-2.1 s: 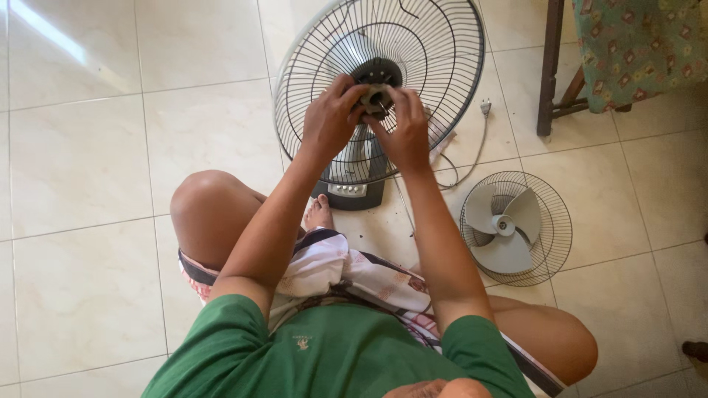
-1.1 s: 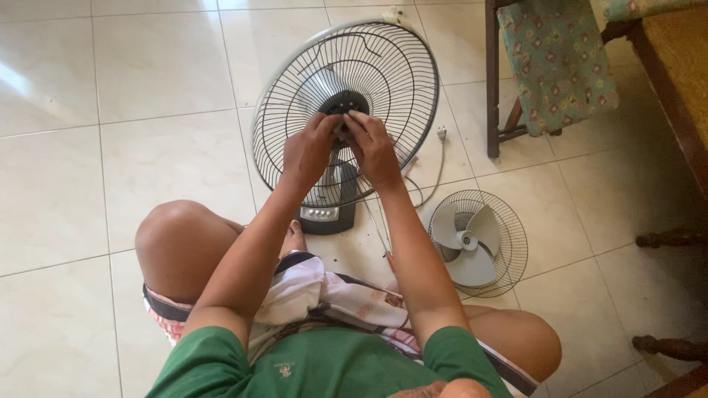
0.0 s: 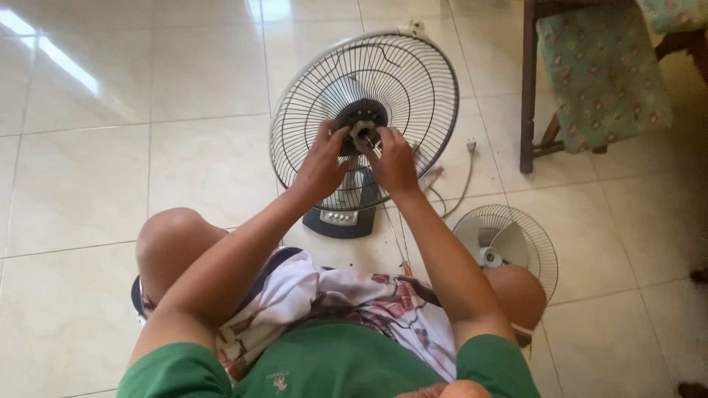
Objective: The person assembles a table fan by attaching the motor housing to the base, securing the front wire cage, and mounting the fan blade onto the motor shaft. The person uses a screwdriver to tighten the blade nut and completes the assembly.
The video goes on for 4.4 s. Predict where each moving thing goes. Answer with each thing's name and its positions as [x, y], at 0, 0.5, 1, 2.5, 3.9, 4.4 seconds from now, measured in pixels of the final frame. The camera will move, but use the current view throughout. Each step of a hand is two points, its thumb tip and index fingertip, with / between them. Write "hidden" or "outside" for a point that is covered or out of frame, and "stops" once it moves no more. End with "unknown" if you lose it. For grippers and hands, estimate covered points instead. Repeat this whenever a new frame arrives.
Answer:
left hand: [349, 163]/[344, 126] [348, 158]/[351, 127] [349, 147]/[345, 132] [351, 144]/[355, 132] [349, 146]/[350, 131] [345, 143]/[348, 131]
right hand: [359, 147]/[374, 131] [362, 144]/[359, 126] [370, 148]/[352, 129] [356, 149]/[362, 124] [359, 148]/[355, 125] [364, 151]/[372, 127]

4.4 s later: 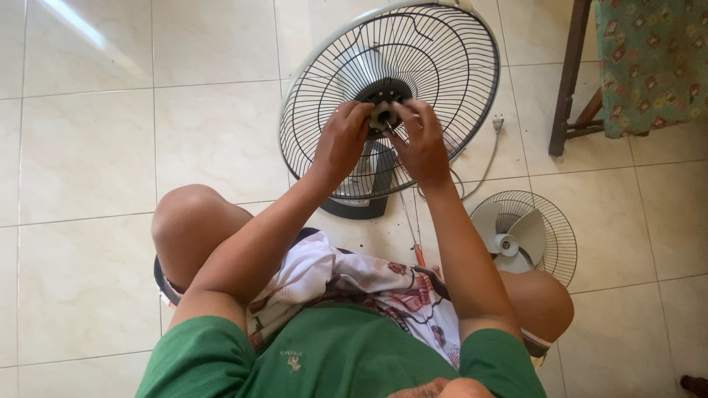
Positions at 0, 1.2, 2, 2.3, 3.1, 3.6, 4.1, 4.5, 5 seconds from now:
left hand: [366, 120]/[370, 106] [373, 122]/[376, 84] [370, 125]/[379, 97] [376, 128]/[385, 102] [375, 130]/[381, 101] [379, 132]/[382, 104] [375, 129]/[377, 110] stops
right hand: [386, 131]/[398, 104] [372, 127]/[393, 112] [379, 132]/[392, 103] [378, 127]/[389, 103] [373, 130]/[391, 103] [372, 124]/[387, 102] [372, 127]/[388, 100] [371, 134]/[382, 104] [376, 130]/[382, 107]

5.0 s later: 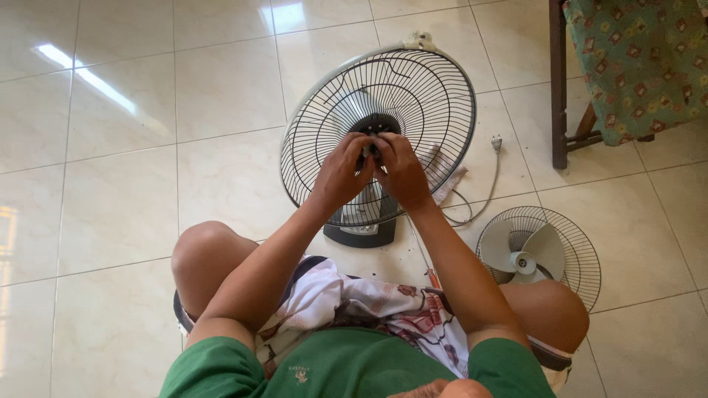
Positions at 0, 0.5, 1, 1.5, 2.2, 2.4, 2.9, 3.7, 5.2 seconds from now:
left hand: [372, 158]/[369, 139] [365, 156]/[365, 140] [364, 156]/[365, 139] [365, 157]/[364, 144] [362, 162]/[355, 156] [362, 163]/[359, 148] [359, 160]/[355, 153] [359, 158]/[353, 153] [354, 156]/[362, 142]

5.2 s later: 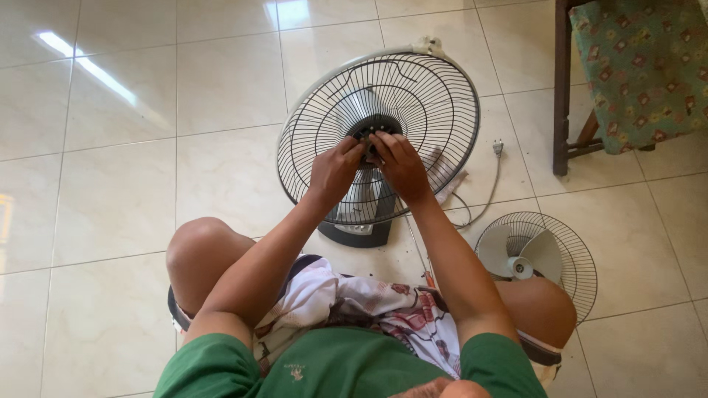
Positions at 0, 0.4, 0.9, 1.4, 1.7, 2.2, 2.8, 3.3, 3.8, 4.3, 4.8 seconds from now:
grey plastic lock nut: [370, 149] [374, 148] [369, 143] [368, 144] [371, 147] [369, 145] [370, 140] [372, 142] [371, 143] [374, 143] [362, 134]
large wire fan guard with grey rim: [377, 135] [380, 135] [371, 129] [373, 131] [377, 132] [375, 131] [376, 127] [379, 127] [377, 129] [379, 128] [365, 122]
table fan base with motor housing: [358, 221] [355, 221] [350, 215] [351, 217] [350, 217] [350, 217] [352, 214] [351, 214] [350, 213] [348, 212] [343, 210]
left hand: [355, 156]/[364, 143] [359, 153]/[370, 138] [355, 145]/[358, 136] [355, 150]/[362, 139] [359, 153]/[366, 140] [359, 149]/[366, 136] [355, 147]/[360, 139] [361, 155]/[366, 135] [361, 152]/[367, 137] [361, 152]/[370, 137] [349, 156]/[353, 121]
right hand: [369, 157]/[373, 134] [367, 155]/[379, 134] [364, 150]/[376, 127] stops

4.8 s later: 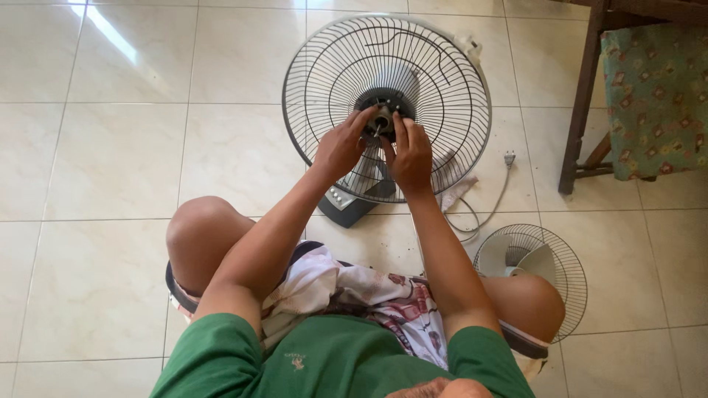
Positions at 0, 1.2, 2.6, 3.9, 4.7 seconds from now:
grey plastic lock nut: [381, 121] [370, 117] [376, 114] [391, 110] [392, 116]
table fan base with motor housing: [351, 196] [351, 192] [340, 187] [354, 188] [353, 189]
left hand: [363, 142]/[374, 106] [368, 128]/[361, 105] [367, 131]/[351, 88] [379, 123]/[381, 113] [375, 103]/[373, 105]
right hand: [379, 135]/[396, 111] [381, 126]/[373, 100] [377, 129]/[376, 104] [482, 119]/[484, 109] [508, 142]/[511, 141]

